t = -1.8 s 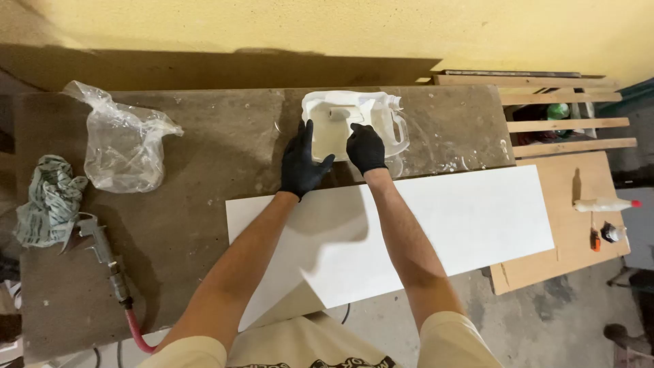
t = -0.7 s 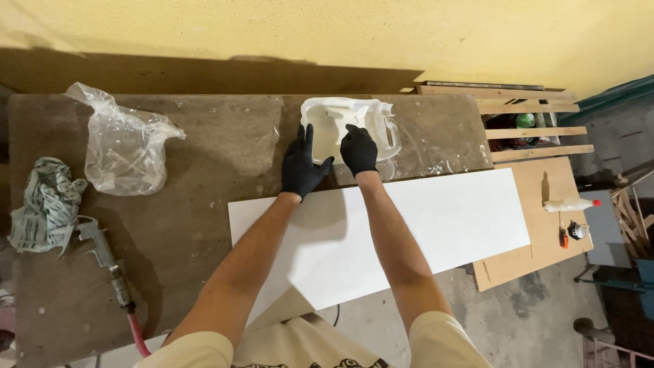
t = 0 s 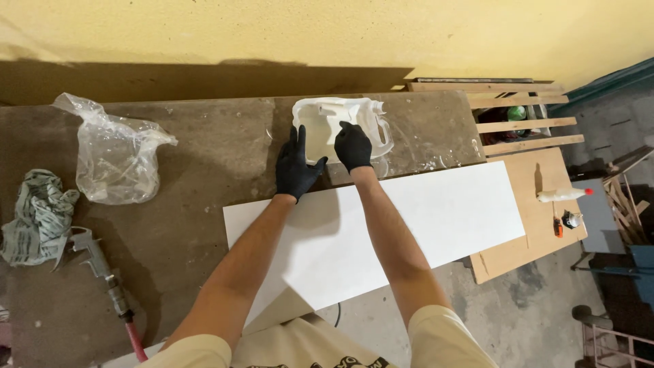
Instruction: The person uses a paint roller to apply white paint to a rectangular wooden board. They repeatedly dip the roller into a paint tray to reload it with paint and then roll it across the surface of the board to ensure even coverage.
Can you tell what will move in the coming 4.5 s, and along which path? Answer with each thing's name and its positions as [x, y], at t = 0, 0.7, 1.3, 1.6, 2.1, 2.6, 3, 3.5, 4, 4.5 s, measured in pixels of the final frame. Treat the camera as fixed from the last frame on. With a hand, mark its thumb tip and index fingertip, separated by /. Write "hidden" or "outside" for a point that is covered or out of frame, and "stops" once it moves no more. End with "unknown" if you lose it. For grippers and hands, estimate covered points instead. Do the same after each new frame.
left hand: [325, 158]/[302, 123] [325, 157]/[303, 122] [326, 158]/[303, 123] [325, 158]/[302, 123] [313, 100]/[309, 99] [314, 96]/[309, 105] [313, 96]/[310, 103] [313, 98]/[309, 105] [314, 96]/[309, 102] [313, 95]/[307, 99]

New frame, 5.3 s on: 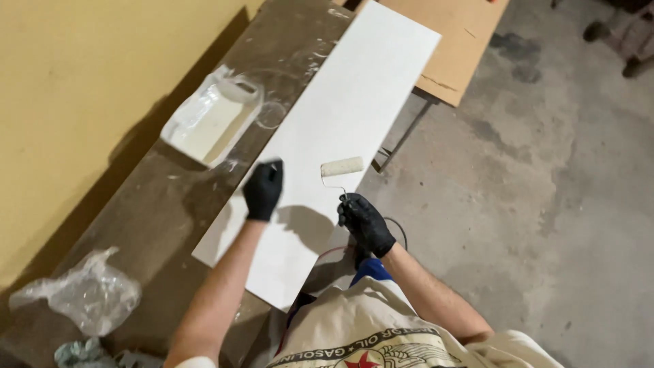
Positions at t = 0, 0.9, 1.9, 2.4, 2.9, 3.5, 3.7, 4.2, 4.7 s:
small paint roller: [339, 172] [338, 85] [356, 31] [340, 68] [369, 48] [387, 33] [389, 33] [374, 64] [379, 71]
left hand: [281, 163]/[274, 172] [328, 106]/[327, 95] [347, 44]/[351, 38] [324, 77]/[333, 75] [362, 61]/[363, 57] [379, 46]/[381, 42] [383, 46]/[385, 42] [366, 77]/[368, 73] [371, 86]/[373, 81]
right hand: [348, 204]/[343, 197] [360, 150]/[354, 149] [359, 126]/[356, 128] [361, 127]/[358, 127] [359, 129]/[357, 127] [359, 124]/[358, 125] [358, 124]/[357, 127] [395, 148]/[386, 141] [402, 128]/[399, 128]

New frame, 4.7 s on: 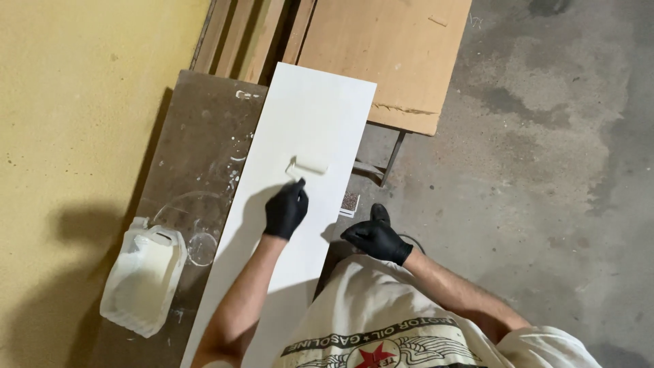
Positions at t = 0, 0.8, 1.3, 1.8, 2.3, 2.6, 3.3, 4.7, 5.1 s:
small paint roller: [308, 167] [316, 168] [343, 104] [317, 190] [340, 145] [335, 170] [333, 157] [326, 135] [348, 104]
left hand: [300, 191]/[304, 180] [309, 191]/[312, 181] [340, 124]/[342, 115] [310, 215]/[313, 204] [335, 171]/[336, 160] [327, 194]/[329, 184] [324, 179]/[326, 168] [321, 163]/[319, 144] [378, 165]/[340, 136]
right hand: [345, 241]/[343, 236] [351, 233]/[349, 228] [367, 222]/[363, 219] [365, 225]/[360, 222] [376, 221]/[373, 220] [373, 219]/[369, 219] [382, 221]/[379, 216] [347, 176]/[343, 174] [366, 134]/[371, 131]

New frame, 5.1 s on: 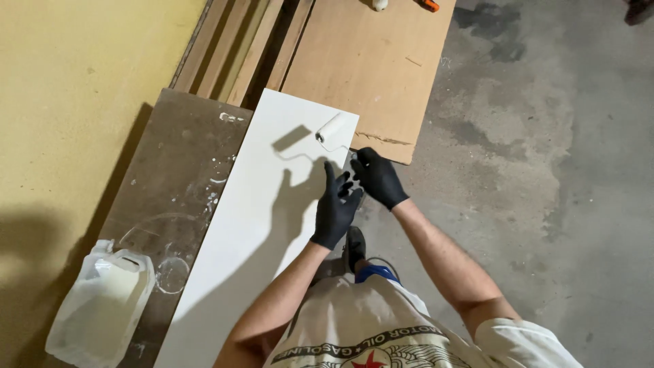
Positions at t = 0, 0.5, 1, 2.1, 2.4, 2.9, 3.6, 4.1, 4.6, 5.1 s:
small paint roller: [332, 133] [341, 118] [317, 111] [266, 97] [322, 111] [358, 123] [338, 174] [330, 157] [331, 158] [260, 193]
left hand: [359, 193]/[323, 163] [272, 245]/[261, 227] [273, 247]/[261, 229] [268, 246]/[257, 226] [269, 243]/[259, 226] [292, 225]/[284, 204] [347, 223]/[336, 210] [317, 190]/[321, 170] [323, 190]/[325, 173] [252, 224]/[257, 209]
right hand: [349, 162]/[353, 160] [367, 121]/[359, 120] [340, 115]/[333, 113] [290, 95]/[282, 97] [346, 111]/[339, 112] [384, 129]/[376, 125] [338, 209]/[331, 199] [356, 233]/[353, 225] [371, 235]/[363, 226] [365, 235]/[354, 232]

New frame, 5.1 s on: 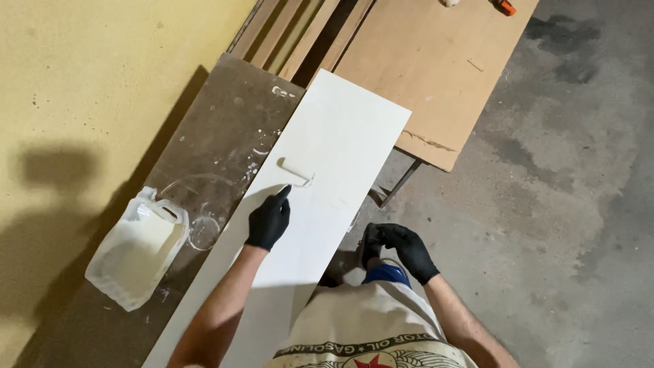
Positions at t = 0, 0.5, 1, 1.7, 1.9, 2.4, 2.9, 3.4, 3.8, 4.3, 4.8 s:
small paint roller: [296, 172] [321, 136] [261, 180] [286, 129] [264, 175] [309, 94] [314, 91] [259, 186] [233, 233] [229, 241] [290, 164]
left hand: [283, 200]/[290, 187] [312, 162]/[315, 149] [253, 211]/[252, 198] [278, 145]/[279, 143] [255, 196]/[255, 190] [300, 108]/[305, 106] [301, 105]/[307, 102] [248, 208]/[251, 201] [222, 251]/[225, 244] [216, 266]/[219, 257] [282, 176]/[285, 174]
right hand: [391, 234]/[381, 228] [394, 229]/[383, 224] [375, 235]/[365, 231] [387, 236]/[377, 231] [388, 231]/[380, 227] [407, 244]/[387, 232] [405, 241]/[389, 231] [386, 238]/[375, 233] [353, 306]/[343, 294] [344, 322]/[333, 310] [368, 310]/[361, 299]

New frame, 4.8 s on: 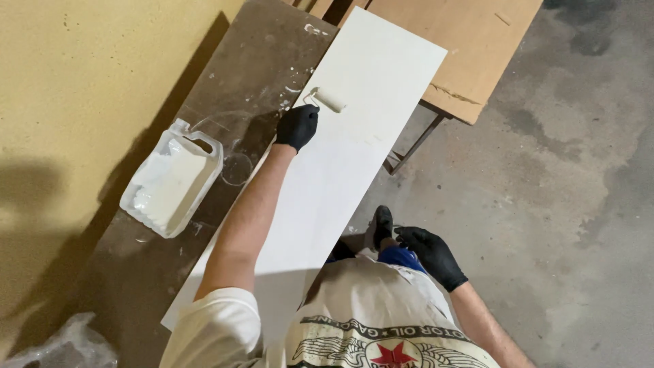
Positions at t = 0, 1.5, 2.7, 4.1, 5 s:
small paint roller: [325, 101] [348, 106] [352, 130] [373, 126] [385, 124]
left hand: [317, 113]/[319, 112] [340, 117]/[339, 116] [340, 147]/[343, 142] [366, 143]/[366, 136] [376, 139]/[378, 132]
right hand: [407, 236]/[398, 228] [426, 223]/[417, 217] [432, 228]/[423, 220] [442, 232]/[432, 226] [448, 236]/[441, 229]

